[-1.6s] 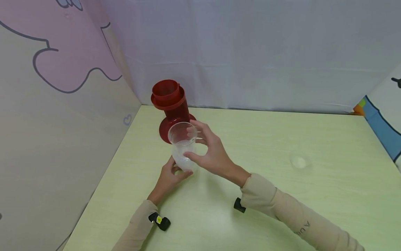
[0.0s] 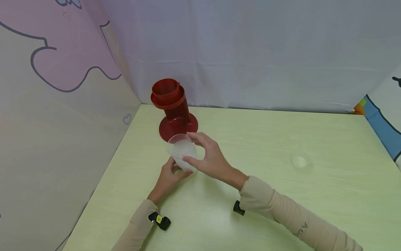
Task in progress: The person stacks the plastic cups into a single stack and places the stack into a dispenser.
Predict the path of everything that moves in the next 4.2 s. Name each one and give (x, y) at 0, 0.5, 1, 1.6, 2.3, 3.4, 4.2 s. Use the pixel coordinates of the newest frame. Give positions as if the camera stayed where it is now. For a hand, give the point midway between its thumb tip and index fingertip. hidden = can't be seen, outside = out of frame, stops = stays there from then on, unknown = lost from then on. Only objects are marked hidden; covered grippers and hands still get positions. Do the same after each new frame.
right hand: (183, 147) (183, 148) (184, 149) (186, 150) (190, 151) (221, 161) (250, 167)

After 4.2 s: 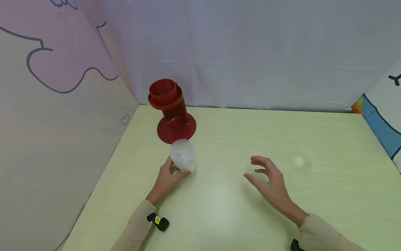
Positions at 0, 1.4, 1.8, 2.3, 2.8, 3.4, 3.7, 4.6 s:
clear plastic cup: (301, 154) (301, 154) (301, 154) (301, 154) (302, 152) (296, 154) (291, 154) (280, 154)
right hand: (248, 167) (285, 173) (297, 171) (308, 162) (309, 151) (299, 153) (295, 153) (285, 151)

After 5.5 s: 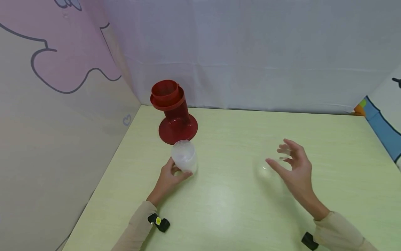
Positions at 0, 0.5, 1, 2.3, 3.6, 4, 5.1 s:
clear plastic cup: (273, 154) (265, 154) (256, 153) (239, 149) (216, 141) (208, 136) (189, 137)
right hand: (276, 151) (267, 152) (258, 150) (239, 147) (217, 138) (209, 134) (191, 134)

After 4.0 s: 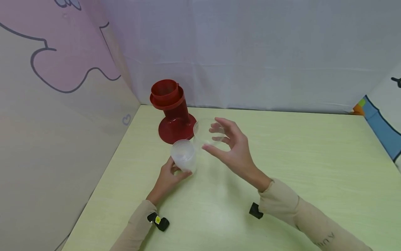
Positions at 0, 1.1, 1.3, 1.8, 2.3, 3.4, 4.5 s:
stack of translucent plastic cups: (184, 155) (184, 155) (184, 155) (184, 155) (184, 155) (181, 147) (176, 123)
clear plastic cup: (208, 135) (189, 136) (186, 139) (183, 147) (183, 151) hidden hidden
left hand: (187, 163) (185, 162) (186, 162) (186, 161) (185, 161) (178, 152) (171, 126)
right hand: (209, 133) (190, 134) (187, 136) (182, 146) (184, 151) (186, 145) (180, 116)

